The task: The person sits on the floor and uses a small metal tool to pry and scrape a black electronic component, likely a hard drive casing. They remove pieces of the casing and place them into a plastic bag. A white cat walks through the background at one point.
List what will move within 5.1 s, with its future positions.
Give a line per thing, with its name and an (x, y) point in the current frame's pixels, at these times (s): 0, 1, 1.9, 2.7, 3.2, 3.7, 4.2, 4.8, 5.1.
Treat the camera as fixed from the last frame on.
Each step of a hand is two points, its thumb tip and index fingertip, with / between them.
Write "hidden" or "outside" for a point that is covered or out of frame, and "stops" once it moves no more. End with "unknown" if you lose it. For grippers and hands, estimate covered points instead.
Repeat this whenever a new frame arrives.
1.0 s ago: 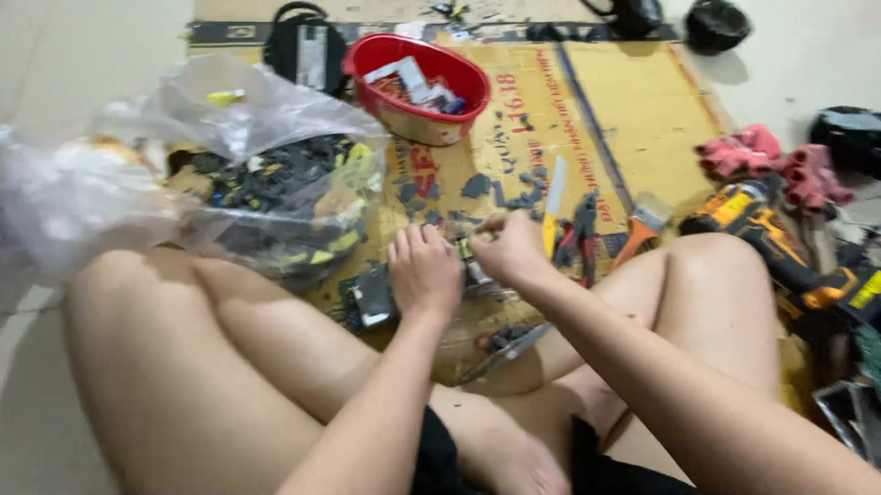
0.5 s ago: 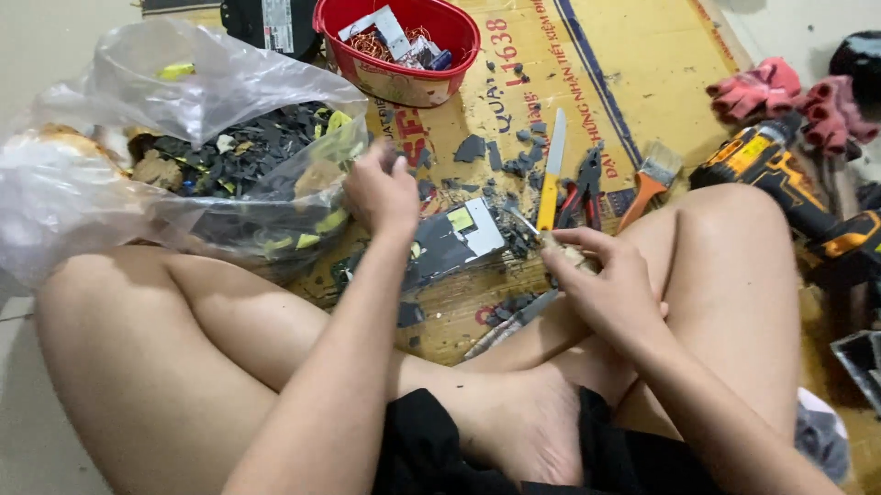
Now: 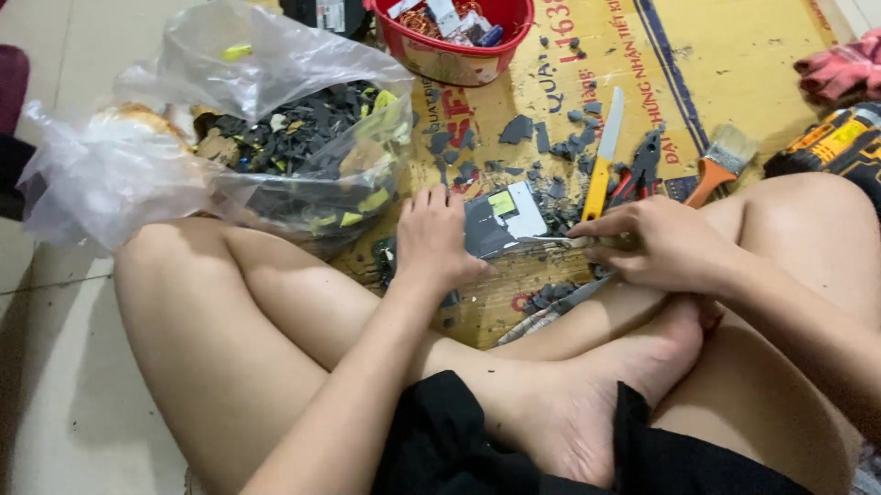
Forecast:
small screwdriver with pale handle: (578, 242) (556, 232) (554, 225) (552, 187) (535, 252) (517, 258) (487, 272) (533, 275) (574, 257)
left hand: (490, 268)/(452, 204) (476, 266)/(455, 210) (472, 260)/(453, 208) (483, 256)/(456, 204) (479, 260)/(457, 205) (477, 256)/(457, 204) (498, 257)/(464, 206) (468, 169)/(423, 110) (486, 279)/(456, 213)
right hand: (600, 260)/(577, 239) (567, 240)/(553, 228) (560, 240)/(527, 222) (550, 202)/(581, 191) (534, 268)/(565, 287) (510, 267)/(528, 308) (495, 248)/(477, 279) (529, 274)/(531, 317) (574, 261)/(576, 298)

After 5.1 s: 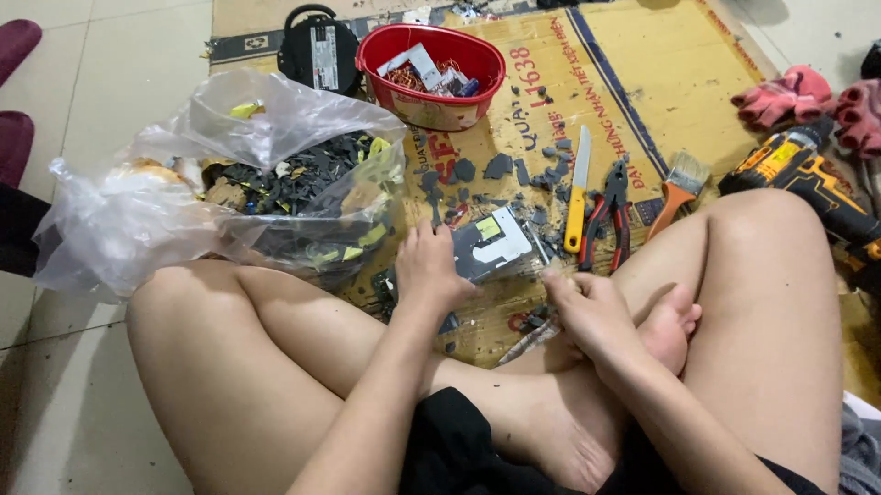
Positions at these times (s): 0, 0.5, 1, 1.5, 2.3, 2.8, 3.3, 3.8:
small screwdriver with pale handle: (552, 271) (531, 301) (512, 311) (505, 303) (497, 287) (494, 281) (497, 265) (493, 265)
left hand: (474, 298)/(443, 238) (479, 317)/(458, 242) (478, 306)/(457, 243) (478, 295)/(455, 238) (472, 279)/(454, 234) (468, 275)/(457, 234) (481, 288)/(457, 231) (484, 197)/(456, 238)
right hand: (553, 274)/(557, 308) (540, 317)/(532, 295) (505, 316)/(505, 305) (497, 305)/(500, 298) (487, 290)/(493, 283) (486, 290)/(492, 289) (505, 285)/(508, 276) (502, 285)/(500, 254)

